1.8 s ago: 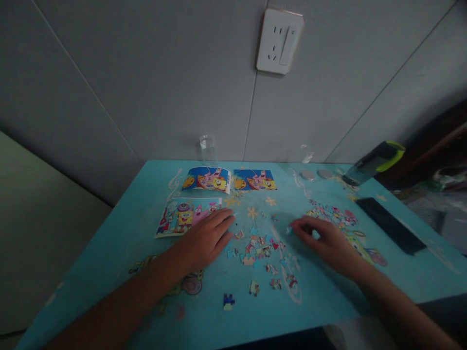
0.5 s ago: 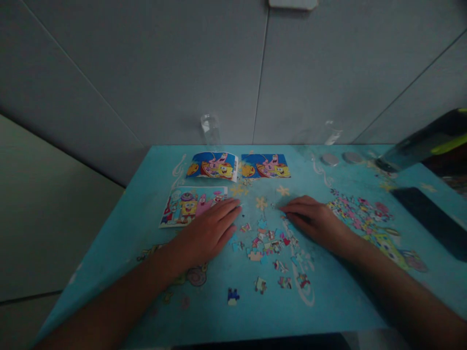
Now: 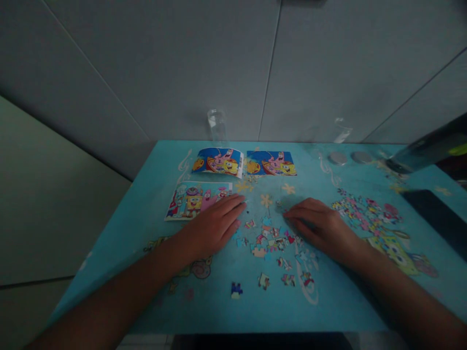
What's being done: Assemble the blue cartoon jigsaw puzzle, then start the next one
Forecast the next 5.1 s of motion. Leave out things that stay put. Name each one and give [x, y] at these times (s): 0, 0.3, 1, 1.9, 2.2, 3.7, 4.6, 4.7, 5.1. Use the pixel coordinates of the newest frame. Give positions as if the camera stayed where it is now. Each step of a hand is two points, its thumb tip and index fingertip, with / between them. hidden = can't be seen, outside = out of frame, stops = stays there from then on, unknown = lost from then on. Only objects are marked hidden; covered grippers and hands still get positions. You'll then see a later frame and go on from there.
light blue puzzle piece: [285, 217] [284, 216] [281, 217] [270, 220] hidden hidden hidden hidden hidden
right hand: [295, 221]/[284, 220] [294, 221]/[283, 219] [290, 223]/[280, 219] [279, 225]/[269, 222] [287, 221]/[278, 219] [286, 222]/[277, 218] [265, 253]/[253, 245] [261, 257]/[250, 249] [262, 259]/[254, 258]

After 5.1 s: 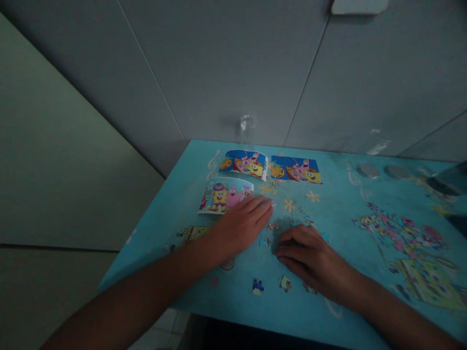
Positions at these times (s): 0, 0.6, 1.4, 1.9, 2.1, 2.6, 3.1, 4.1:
left hand: [264, 223]/[274, 210] [288, 300]/[279, 276] [277, 288]/[263, 278] [273, 277]/[267, 271] [273, 281]/[272, 271] [273, 276]/[265, 267] [270, 275]/[259, 266] [270, 270]/[257, 264]
right hand: [284, 260]/[275, 258] [301, 244]/[290, 239] [318, 227]/[310, 222] [332, 216]/[324, 211] [349, 208]/[342, 203] [339, 214]/[331, 209] [334, 216]/[327, 212] [331, 214]/[325, 211]

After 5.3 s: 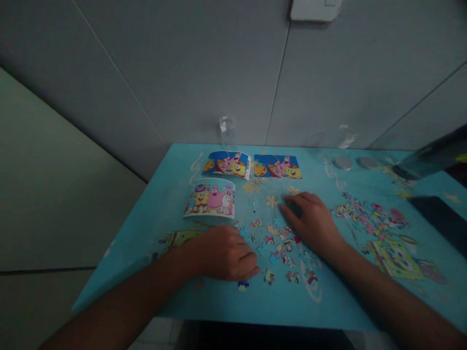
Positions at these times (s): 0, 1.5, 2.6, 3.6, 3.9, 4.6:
left hand: [256, 268]/[240, 263] [254, 266]/[247, 260] [252, 266]/[244, 260] [250, 258]/[241, 256] [251, 262]/[241, 259] [254, 266]/[240, 264]
right hand: [284, 207]/[284, 200] [311, 215]/[306, 214] [310, 229]/[309, 229] [294, 222]/[290, 222] [293, 222]/[290, 222] [296, 218]/[292, 218]

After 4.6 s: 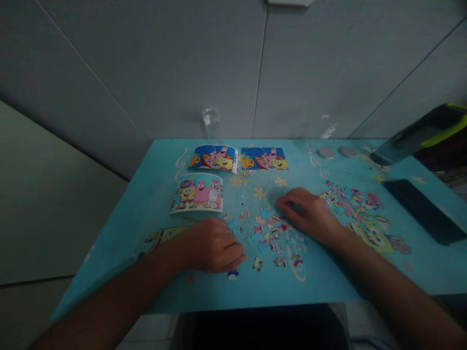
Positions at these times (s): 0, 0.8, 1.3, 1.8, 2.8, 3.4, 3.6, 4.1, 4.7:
left hand: [243, 256]/[230, 255] [257, 303]/[238, 292] [258, 306]/[240, 295] [235, 215]/[239, 211] [235, 211]/[242, 200] [233, 210]/[243, 201] stops

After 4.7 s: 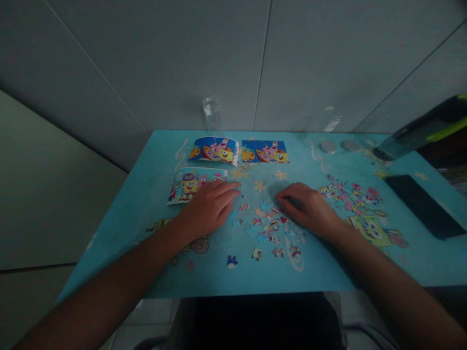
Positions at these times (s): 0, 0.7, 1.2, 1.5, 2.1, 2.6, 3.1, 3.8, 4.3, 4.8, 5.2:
left hand: [232, 202]/[241, 196] [229, 200]/[239, 195] [228, 200]/[239, 196] [228, 201]/[238, 196] [229, 201]/[239, 197] [230, 202]/[240, 197] [233, 204]/[242, 197] [251, 267]/[250, 263] [238, 283]/[230, 273] [243, 270]/[233, 266] [242, 259]/[233, 258]
right hand: [282, 202]/[277, 202] [284, 198]/[279, 198] [294, 191]/[289, 191] [296, 191]/[289, 190] [263, 216]/[260, 213] [271, 204]/[265, 204] [268, 210]/[262, 205] [267, 210]/[261, 208] [290, 191]/[283, 188] [302, 182]/[296, 180] [301, 183]/[294, 182]

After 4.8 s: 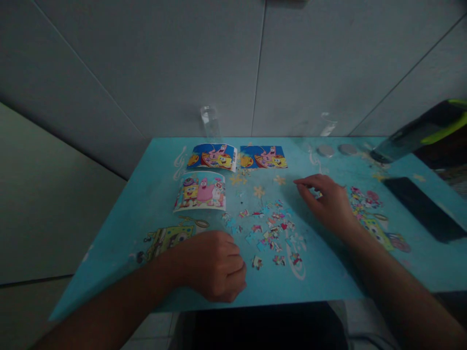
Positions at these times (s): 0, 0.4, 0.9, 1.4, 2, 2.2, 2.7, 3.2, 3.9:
left hand: [244, 280]/[232, 277] [242, 269]/[233, 267] [243, 258]/[236, 256] [242, 255]/[235, 253] [243, 256]/[235, 254] [242, 257]/[235, 254] [241, 259]/[235, 256] [238, 258]/[233, 254] [238, 257]/[231, 254]
right hand: [301, 187]/[295, 185] [300, 189]/[293, 187] [299, 189]/[292, 188] [298, 191]/[290, 190] [296, 193]/[288, 192] [292, 198]/[284, 195] [275, 222]/[263, 211] [275, 222]/[265, 217] [282, 209]/[274, 205]

